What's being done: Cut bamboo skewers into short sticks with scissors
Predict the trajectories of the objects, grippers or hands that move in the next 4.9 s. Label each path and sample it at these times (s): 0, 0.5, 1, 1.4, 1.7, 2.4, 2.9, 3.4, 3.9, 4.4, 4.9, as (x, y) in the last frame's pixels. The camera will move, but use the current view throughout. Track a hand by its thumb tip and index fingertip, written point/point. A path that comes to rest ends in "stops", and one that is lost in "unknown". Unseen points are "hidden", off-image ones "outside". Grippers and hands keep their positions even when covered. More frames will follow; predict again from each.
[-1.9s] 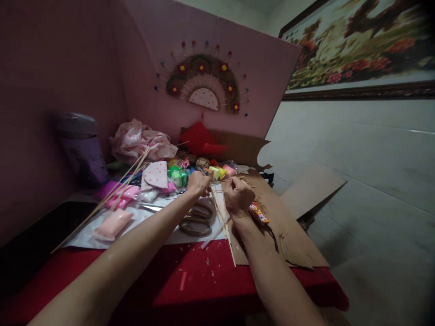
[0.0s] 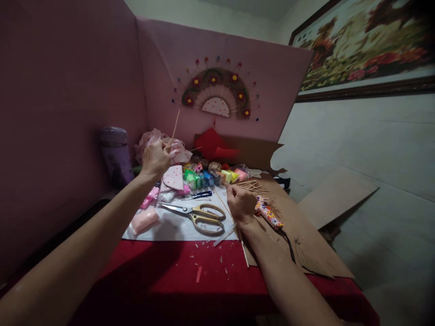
gold-handled scissors: (197, 216) (197, 216) (197, 216) (197, 216) (197, 216) (196, 217) (210, 194) (221, 185) (223, 189) (221, 190) (214, 190)
bamboo skewer: (169, 145) (183, 149) (190, 155) (188, 158) (194, 156) (195, 155) (142, 126) (190, 158) (200, 159) (197, 159) (194, 154)
short bamboo measuring stick: hidden hidden (191, 184) (190, 185) (193, 182) (194, 177) (167, 159) (194, 182) (198, 185) (196, 183) (189, 173)
left hand: (171, 147)/(170, 152) (184, 150)/(182, 157) (195, 166)/(193, 170) (193, 178)/(191, 180) (196, 181)/(195, 183) (197, 182)/(196, 184) (173, 157)/(170, 158) (200, 180)/(196, 181) (204, 183)/(200, 187) (202, 180)/(199, 185) (195, 175)/(189, 182)
right hand: (227, 185)/(229, 192) (223, 187)/(226, 195) (221, 188)/(224, 197) (220, 189)/(223, 198) (217, 191)/(221, 202) (211, 222)/(202, 214) (221, 202)/(215, 185) (214, 190)/(221, 182) (216, 187)/(221, 187) (215, 188)/(220, 189) (209, 194)/(214, 189)

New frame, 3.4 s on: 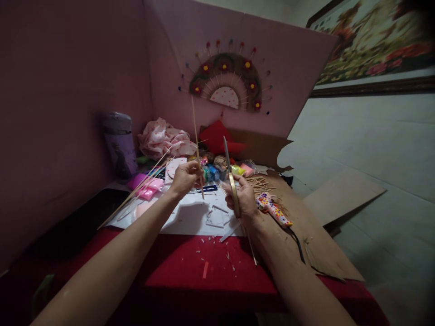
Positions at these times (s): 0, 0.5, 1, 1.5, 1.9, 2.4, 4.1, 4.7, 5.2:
gold-handled scissors: (231, 179) (232, 183) (231, 184) (224, 183) (224, 183) (223, 184) (225, 186) stops
bamboo skewer: (198, 149) (209, 150) (205, 150) (202, 145) (206, 148) (215, 154) (220, 161) (219, 160) hidden
short bamboo measuring stick: (200, 175) (205, 178) (203, 176) (196, 165) (196, 165) (198, 166) (198, 169) (198, 163) hidden
left hand: (208, 173)/(202, 174) (212, 176)/(207, 181) (210, 173)/(205, 178) (202, 167)/(195, 174) (200, 165)/(193, 175) (204, 167)/(196, 177) (201, 171)/(197, 178) (199, 170)/(195, 176) unknown
right hand: (223, 183)/(229, 176) (224, 181)/(229, 182) (224, 182)/(228, 183) (217, 187)/(221, 183) (222, 185)/(218, 184) (216, 189)/(218, 184) (216, 190)/(217, 190) (214, 190)/(214, 189) (212, 192)/(214, 188)

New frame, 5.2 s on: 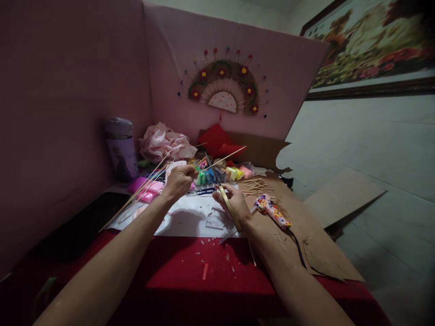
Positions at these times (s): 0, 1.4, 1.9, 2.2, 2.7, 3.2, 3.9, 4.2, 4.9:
gold-handled scissors: (222, 190) (221, 191) (219, 192) (212, 199) (199, 213) stops
bamboo skewer: hidden (217, 164) (214, 165) (189, 144) (214, 157) (224, 179) (220, 184) (219, 186) (206, 186)
short bamboo measuring stick: hidden (197, 166) (196, 166) (171, 154) (194, 164) (209, 180) (208, 184) (209, 186) (205, 180)
right hand: (212, 195)/(213, 191) (210, 195)/(214, 192) (209, 195)/(214, 188) (210, 205)/(210, 192) (212, 202)/(205, 198) (228, 183)/(227, 177) (225, 186)/(225, 188) (227, 189)/(227, 193) (230, 182)/(227, 187)

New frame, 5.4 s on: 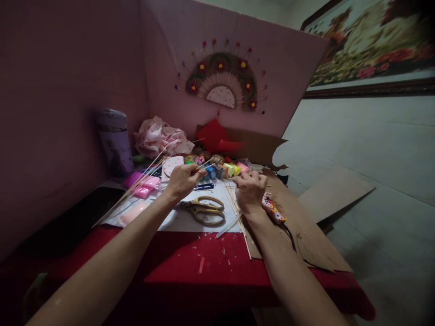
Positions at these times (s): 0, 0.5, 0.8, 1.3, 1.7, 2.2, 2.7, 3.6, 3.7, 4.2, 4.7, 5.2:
bamboo skewer: (202, 168) (195, 155) (185, 157) (190, 170) (187, 170) (210, 175) (212, 173) hidden hidden hidden hidden hidden
short bamboo measuring stick: (200, 166) (194, 154) (184, 157) (189, 170) (187, 170) (210, 176) (201, 173) (204, 176) (205, 177) (204, 180) (207, 189) (210, 188)
left hand: (205, 171)/(195, 181) (199, 157)/(200, 165) (193, 155)/(191, 159) (197, 169)/(193, 171) (195, 167)/(191, 170) (215, 180)/(214, 182) (208, 169)/(206, 176) (209, 177)/(205, 184) (209, 177)/(205, 184) (209, 176)/(205, 185) (216, 179)/(210, 186) (217, 182)/(212, 189)
right hand: (236, 180)/(231, 183) (226, 183)/(227, 185) (222, 185)/(224, 187) (222, 186)/(223, 188) (222, 186)/(222, 188) (210, 192)/(208, 198) (218, 188)/(219, 194) (228, 191)/(233, 194) (225, 190)/(228, 192) (229, 194)/(226, 197) (216, 191)/(209, 189) (213, 187)/(210, 188)

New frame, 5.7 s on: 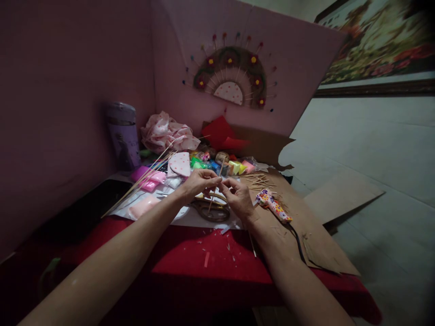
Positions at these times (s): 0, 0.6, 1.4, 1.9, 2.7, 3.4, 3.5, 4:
short bamboo measuring stick: (217, 184) (215, 184) (217, 184) (216, 186) (203, 173) (228, 167) stops
bamboo skewer: hidden hidden hidden hidden (141, 182) (141, 182) (141, 182) (146, 174)
left hand: (224, 179)/(219, 186) (224, 180)/(218, 186) (225, 181)/(219, 187) (224, 184)/(218, 188) (205, 162)/(202, 168) (197, 165)/(197, 166) (183, 164)/(181, 161) (164, 161)/(166, 162)
right hand: (218, 184)/(218, 190) (218, 186)/(218, 193) (219, 187)/(219, 195) (214, 193)/(216, 199) (214, 196)/(212, 198) (218, 185)/(220, 191) stops

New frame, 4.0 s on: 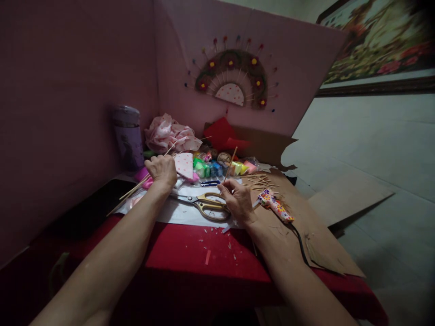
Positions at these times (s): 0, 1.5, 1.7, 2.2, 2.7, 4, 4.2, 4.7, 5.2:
short bamboo measuring stick: (230, 167) hidden hidden hidden hidden (219, 168) (219, 168) (211, 172) (210, 172)
bamboo skewer: (150, 174) (239, 149) (232, 143) (229, 146) (224, 146) (220, 147) (220, 153) (209, 155) (207, 155)
left hand: (167, 161)/(169, 162) (226, 179)/(227, 180) (223, 178)/(223, 180) (224, 177)/(222, 179) (224, 168)/(221, 171) (223, 172)/(218, 171) (223, 172)/(219, 171) (212, 165)/(210, 166) (212, 162)/(208, 165)
right hand: (219, 184)/(220, 191) (218, 194)/(214, 195) (215, 192)/(213, 195) (214, 194)/(212, 197) (213, 194)/(212, 198) (216, 191)/(214, 195) (216, 190)/(216, 196) (213, 194)/(212, 199) (213, 194)/(212, 200)

